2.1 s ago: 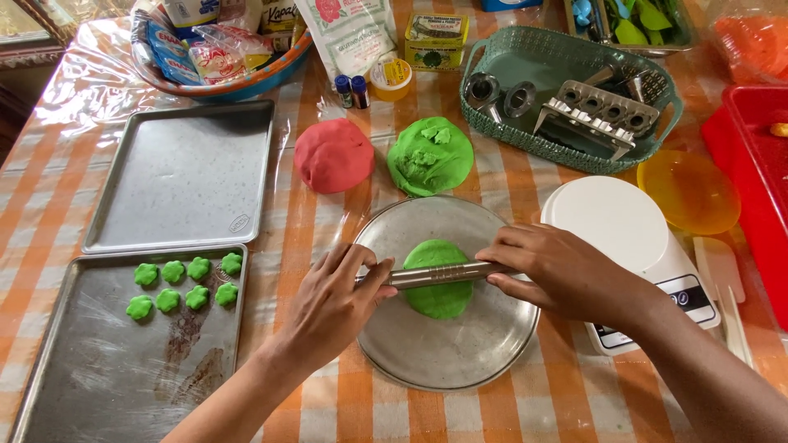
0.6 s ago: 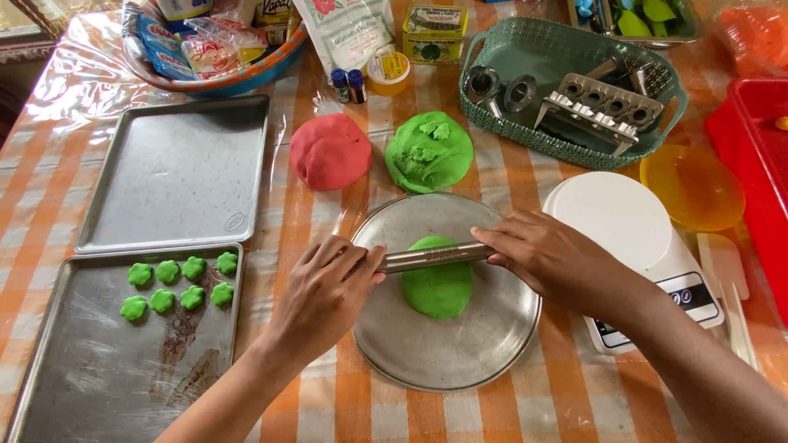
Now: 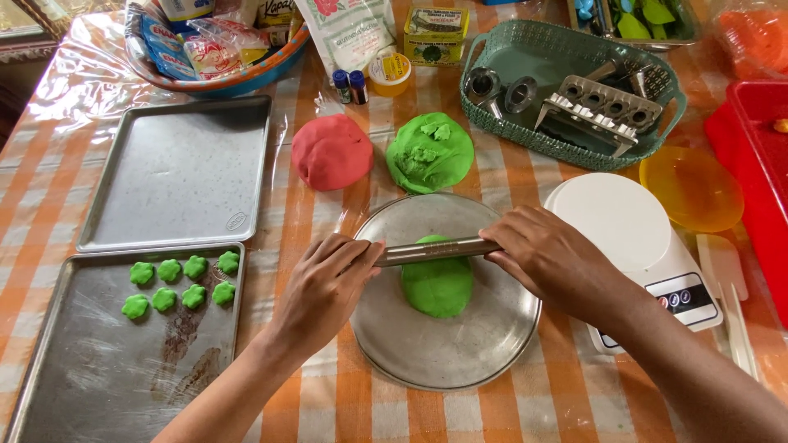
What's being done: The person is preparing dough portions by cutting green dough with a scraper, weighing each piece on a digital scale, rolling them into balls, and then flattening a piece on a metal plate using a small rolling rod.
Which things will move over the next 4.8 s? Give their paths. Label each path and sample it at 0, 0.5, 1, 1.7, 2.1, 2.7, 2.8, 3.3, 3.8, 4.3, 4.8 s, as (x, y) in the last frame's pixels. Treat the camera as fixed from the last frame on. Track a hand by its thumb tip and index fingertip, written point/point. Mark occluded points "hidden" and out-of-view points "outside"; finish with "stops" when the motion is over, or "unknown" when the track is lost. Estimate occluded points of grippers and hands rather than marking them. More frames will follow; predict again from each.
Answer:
metal rolling rod: (435, 250) (431, 244) (429, 236) (440, 280) (435, 271) (437, 265) (438, 266) (438, 273) (435, 269) (436, 260) (437, 257)
left hand: (373, 264)/(380, 250) (377, 265)/(376, 234) (359, 254)/(374, 234) (389, 299)/(391, 276) (382, 289)/(388, 261) (385, 281)/(391, 257) (384, 286)/(391, 257) (389, 290)/(393, 262) (385, 283)/(402, 256) (380, 272)/(394, 246) (373, 274)/(387, 252)
right hand: (488, 258)/(491, 249) (485, 249)/(471, 211) (503, 240)/(469, 216) (503, 284)/(487, 271) (503, 275)/(476, 250) (502, 271)/(475, 254) (499, 272)/(472, 255) (495, 277)/(481, 266) (490, 281)/(481, 266) (505, 263)/(471, 240) (483, 264)/(471, 237)

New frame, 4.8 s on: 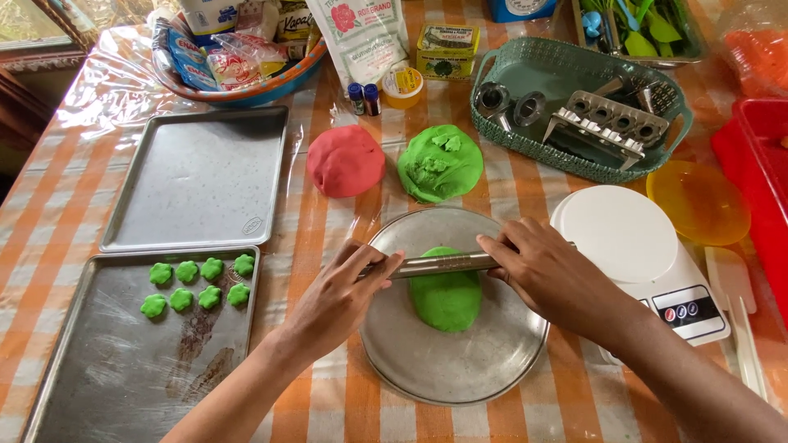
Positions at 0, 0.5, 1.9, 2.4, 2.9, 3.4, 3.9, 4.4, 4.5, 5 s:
metal rolling rod: (446, 263) (445, 253) (448, 296) (449, 291) (447, 284) (449, 282) (449, 276) (447, 265) (447, 265) (443, 254)
left hand: (383, 279)/(397, 257) (379, 267)/(397, 242) (406, 317)/(398, 294) (401, 308)/(404, 284) (401, 291)/(400, 279) (401, 300)/(403, 273) (397, 296)/(392, 275) (392, 281)/(393, 253) (393, 283)/(390, 264) (388, 267)/(389, 249)
right hand: (490, 271)/(478, 244) (493, 258)/(484, 226) (508, 306)/(490, 284) (504, 302)/(493, 281) (496, 293)/(482, 267) (505, 294)/(495, 274) (512, 290)/(508, 272) (504, 279)/(491, 244) (504, 285)/(497, 257) (495, 260)/(490, 241)

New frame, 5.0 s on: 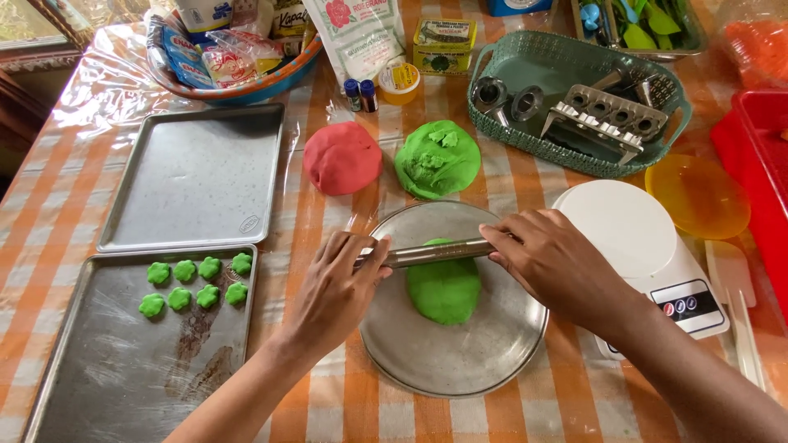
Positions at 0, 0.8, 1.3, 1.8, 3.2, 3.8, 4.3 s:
metal rolling rod: (441, 252) (436, 243) (451, 297) (451, 292) (446, 275) (447, 266) (446, 261)
left hand: (386, 265)/(387, 247) (378, 261)/(376, 242) (395, 317)/(391, 289) (394, 315)/(396, 288) (395, 294)/(397, 267) (392, 280)/(389, 266) (389, 276)/(386, 267)
right hand: (493, 258)/(488, 239) (491, 246)/(485, 230) (510, 309)/(502, 292) (504, 301)/(502, 296) (498, 281)/(477, 257) (499, 274)/(489, 258) (500, 267)/(507, 259)

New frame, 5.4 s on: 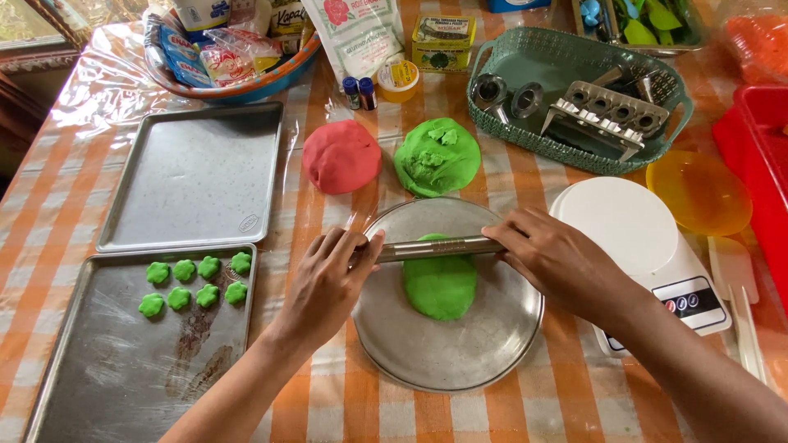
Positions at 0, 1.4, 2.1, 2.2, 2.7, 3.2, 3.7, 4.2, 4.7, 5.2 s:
metal rolling rod: (440, 247) (438, 264) (438, 256) (438, 255) (436, 257) (435, 250) (433, 244) (442, 266) (441, 294) (443, 285)
left hand: (365, 256)/(378, 241) (381, 278)/(382, 252) (384, 271)/(380, 236) (375, 267)/(377, 238) (372, 270)/(371, 258) (371, 269)/(373, 254) (350, 263)/(372, 236) (381, 286)/(380, 259) (384, 318)/(378, 292) (388, 308)/(386, 281)
right hand: (506, 253)/(493, 239) (513, 270)/(478, 238) (518, 267)/(489, 236) (506, 264)/(489, 238) (503, 263)/(501, 256) (505, 254)/(489, 232) (510, 248)/(481, 219) (517, 278)/(487, 249) (509, 306)/(481, 281) (505, 293)/(491, 273)

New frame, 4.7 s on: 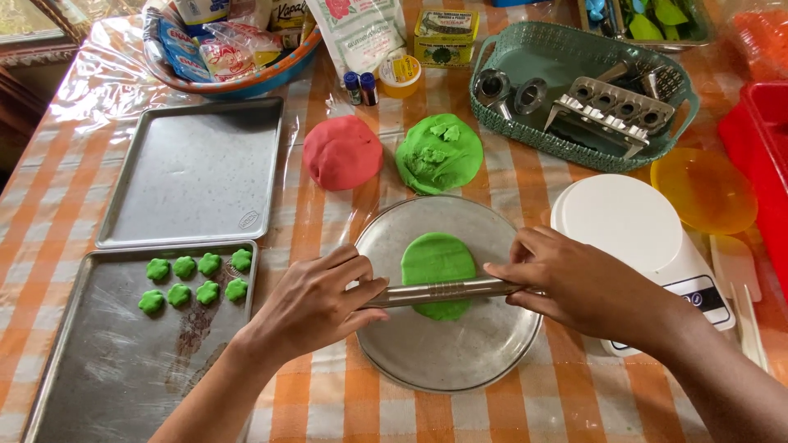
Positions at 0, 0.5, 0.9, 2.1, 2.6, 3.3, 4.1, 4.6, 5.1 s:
metal rolling rod: (442, 292) (444, 282) (442, 276) (444, 262) (442, 258) (441, 250) (438, 240) (438, 238) (435, 229)
left hand: (384, 315)/(379, 289) (388, 305)/(387, 278) (375, 294)/(388, 266) (373, 268)/(388, 260) (384, 276)/(395, 251) (381, 269)/(388, 255) (369, 250)/(380, 241) (367, 257)/(377, 231) (353, 253)/(377, 215)
right hand: (510, 304)/(483, 278) (507, 291)/(492, 271) (510, 279)/(484, 259) (527, 277)/(476, 246) (508, 262)/(476, 236) (499, 250)/(492, 238) (507, 247)/(484, 227) (513, 241)/(493, 225) (508, 238)/(479, 209)

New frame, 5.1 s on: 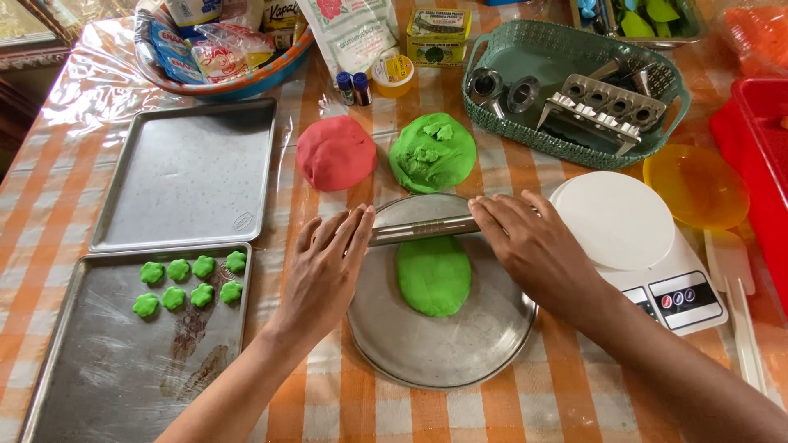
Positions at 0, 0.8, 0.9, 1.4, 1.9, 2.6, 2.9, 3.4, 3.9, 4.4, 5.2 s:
metal rolling rod: (430, 228) (438, 287) (438, 287) (437, 276) (439, 272) (438, 265) (435, 260) (436, 253) (436, 250) (432, 246) (432, 242)
left hand: (349, 252)/(372, 214) (384, 313)/(381, 282) (386, 314)/(382, 279) (395, 290)/(389, 241) (412, 309)/(393, 244) (415, 299)/(386, 234) (420, 306)/(394, 235) (422, 302)/(389, 238) (423, 295)/(387, 222) (419, 293)/(386, 225) (417, 297)/(385, 232)
right hand: (503, 235)/(473, 207) (538, 287)/(478, 265) (527, 288)/(482, 264) (490, 285)/(472, 229) (489, 313)/(479, 249) (463, 299)/(480, 214) (462, 317)/(481, 229) (470, 321)/(489, 230) (462, 287)/(478, 208) (456, 298)/(472, 208) (462, 295)/(474, 207)

